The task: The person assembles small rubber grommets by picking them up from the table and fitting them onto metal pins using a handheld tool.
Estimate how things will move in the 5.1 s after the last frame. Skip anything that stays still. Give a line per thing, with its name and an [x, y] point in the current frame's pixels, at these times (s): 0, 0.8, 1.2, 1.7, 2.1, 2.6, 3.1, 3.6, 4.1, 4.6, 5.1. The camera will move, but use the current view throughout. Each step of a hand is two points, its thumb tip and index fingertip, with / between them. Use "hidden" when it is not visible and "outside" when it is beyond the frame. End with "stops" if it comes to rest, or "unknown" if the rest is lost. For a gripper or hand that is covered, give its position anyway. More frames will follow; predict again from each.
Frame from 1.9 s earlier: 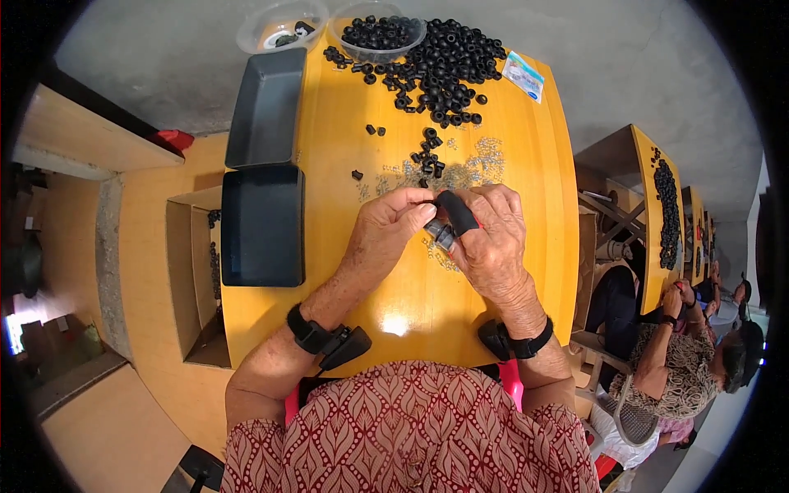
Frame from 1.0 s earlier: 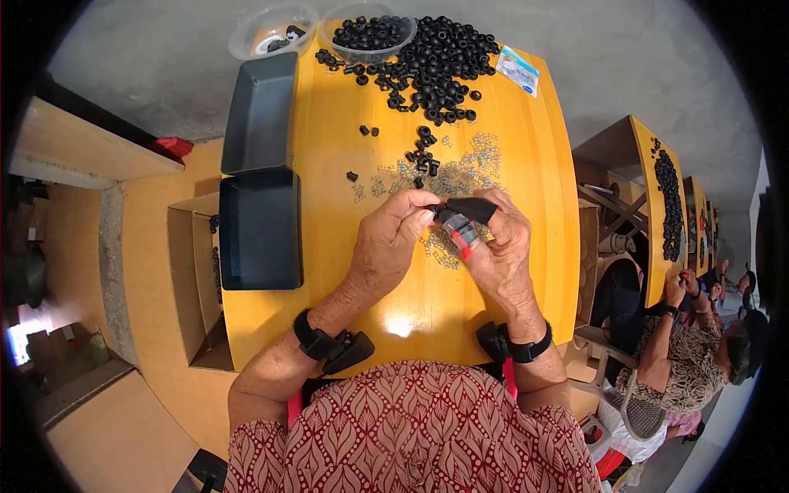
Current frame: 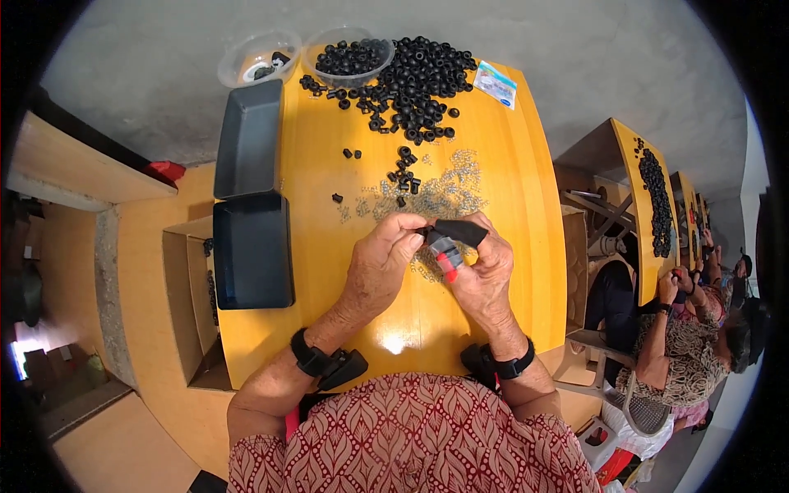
right hand: [436, 251]/[435, 231] [436, 255]/[436, 227] [432, 262]/[450, 260] [425, 255]/[437, 237] [427, 247]/[433, 219] [424, 251]/[433, 227] [420, 250]/[429, 222] [427, 252]/[430, 220] [436, 244]/[432, 225] stops

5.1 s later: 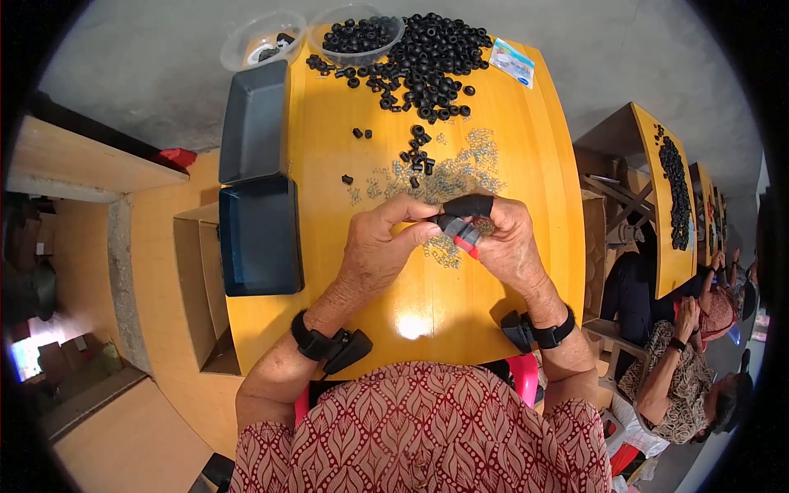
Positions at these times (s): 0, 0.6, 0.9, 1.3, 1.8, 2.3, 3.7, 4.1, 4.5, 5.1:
left hand: [434, 231]/[432, 214] [428, 220]/[429, 210] [420, 216]/[427, 208] [421, 225]/[428, 216] [425, 221]/[429, 213] [427, 221]/[435, 212] [428, 215]/[437, 215] [432, 217]/[441, 230] stops
right hand: [445, 230]/[447, 216] [438, 239]/[444, 209] [437, 237]/[444, 228] [430, 246]/[435, 228] [439, 233]/[445, 217] [441, 230]/[444, 211] [436, 235]/[443, 210] [444, 237]/[452, 213] stops

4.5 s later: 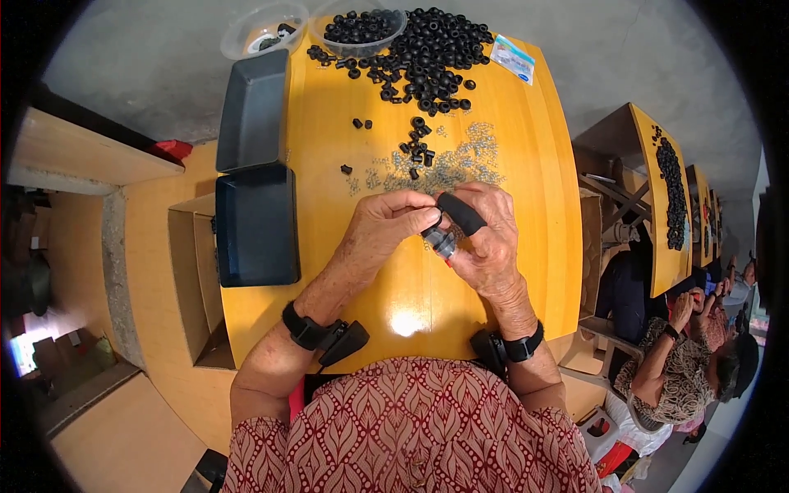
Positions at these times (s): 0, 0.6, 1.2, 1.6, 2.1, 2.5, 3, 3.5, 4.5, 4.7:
black rubber grommet: [440, 216] [443, 216] [443, 218] [439, 216] [424, 222] [400, 241] [436, 198] [438, 190] hidden hidden
left hand: [434, 215]/[441, 212] [430, 211]/[438, 217] [433, 210]/[442, 212] [429, 215]/[436, 212] [409, 186]/[424, 184] [406, 186]/[426, 172] [383, 174]/[408, 168] [401, 182]/[411, 171] [179, 285]/[166, 271] [296, 250]/[304, 226]
right hand: [438, 231]/[445, 202] [439, 228]/[449, 201] [438, 231]/[447, 202] [437, 227]/[449, 206] [425, 233]/[432, 210] [401, 250]/[405, 233] [431, 208]/[448, 194] [436, 205]/[456, 197] [454, 231]/[445, 208] [469, 230]/[458, 201]

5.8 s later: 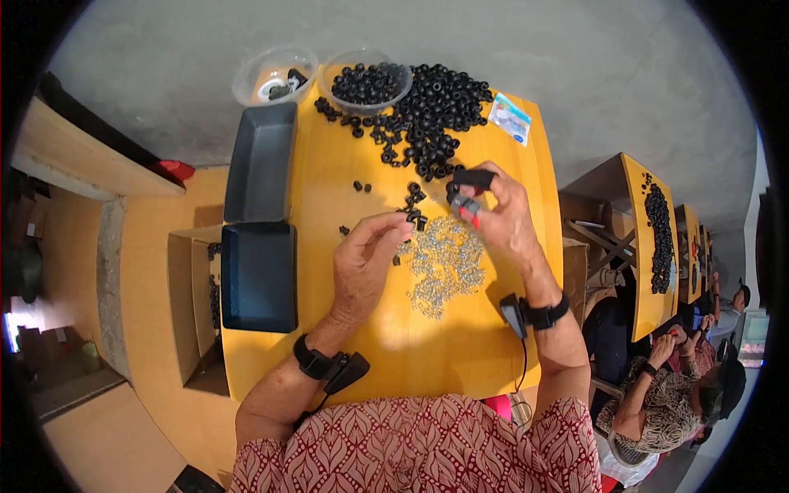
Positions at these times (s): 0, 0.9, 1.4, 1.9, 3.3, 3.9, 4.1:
black rubber grommet: [452, 187] [429, 248] [427, 247] [422, 248] [424, 243] [431, 250] [430, 248]
left hand: [395, 230]/[399, 217] [415, 244]/[424, 238] [416, 247]/[427, 239] [416, 250]/[422, 242] [416, 246]/[424, 232] [424, 256]/[433, 244] [422, 250]/[432, 239]
right hand: [461, 204]/[460, 182] [430, 264]/[434, 242] [437, 271]/[437, 247] [443, 270]/[441, 255] [450, 262]/[448, 246] [440, 266]/[443, 246] [450, 265]/[454, 242]

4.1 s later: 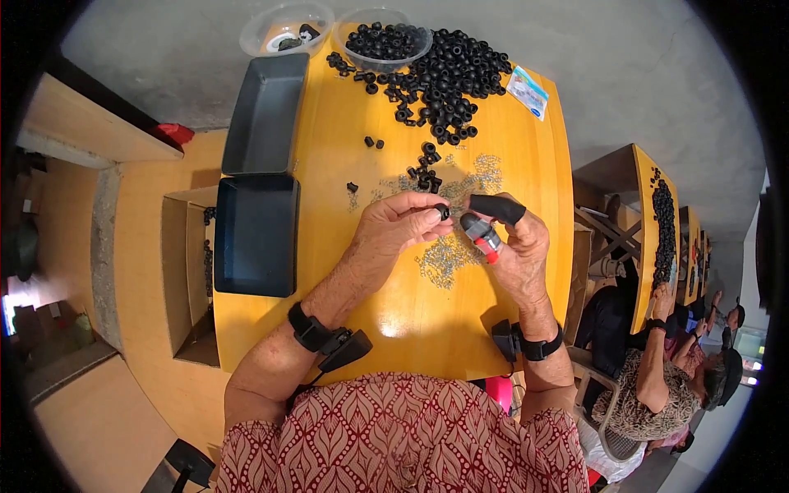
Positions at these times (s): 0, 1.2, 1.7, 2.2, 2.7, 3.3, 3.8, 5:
black rubber grommet: [441, 212] [434, 212] [419, 195] [438, 203] [437, 216] [434, 216] [435, 219] [450, 236]
small black cylindrical insert: [380, 144] [380, 144] [399, 135] [456, 223] [451, 226] [446, 229] [447, 232] [458, 238]
left hand: [434, 213]/[443, 203] [421, 211]/[435, 202] [409, 198]/[420, 188] [429, 206]/[434, 195] [436, 225]/[437, 208] [430, 224]/[432, 210] [433, 229]/[435, 215] [441, 233]/[450, 227]
right hand: [463, 230]/[468, 206] [405, 147]/[417, 137] [411, 146]/[423, 137] [461, 234]/[464, 207] [461, 245]/[454, 229] [460, 246]/[456, 226] [454, 253]/[457, 231] [475, 252]/[471, 231]

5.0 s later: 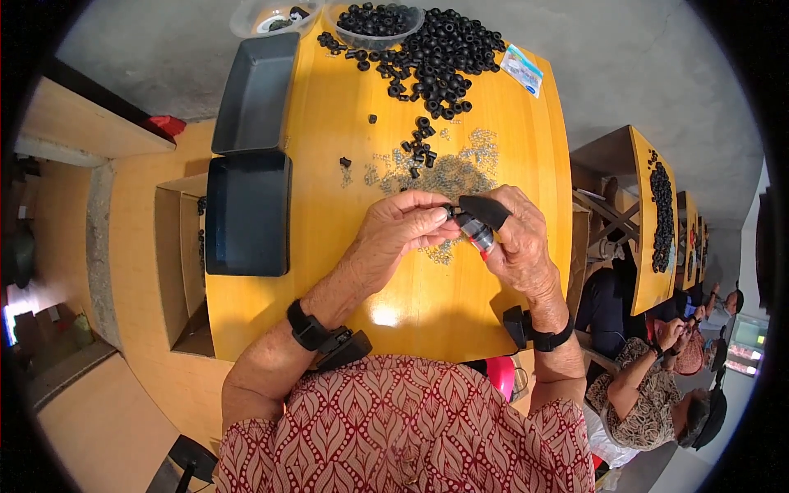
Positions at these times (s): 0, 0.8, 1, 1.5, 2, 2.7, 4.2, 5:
black rubber grommet: [446, 212] [442, 214] [442, 214] [442, 213] [441, 209] [444, 222] [443, 220] [409, 235]
left hand: [437, 209]/[447, 204] [439, 215]/[449, 210] [437, 210]/[447, 209] [436, 214]/[441, 205] [436, 210]/[441, 205] [439, 221]/[442, 213] [438, 208]/[443, 223] [400, 179]/[442, 171]
right hand: [473, 228]/[469, 206] [460, 232]/[456, 207] [449, 235]/[451, 203] [439, 230]/[449, 199] [439, 232]/[450, 189] [450, 237]/[456, 212] [442, 229]/[456, 215] [409, 244]/[420, 231]

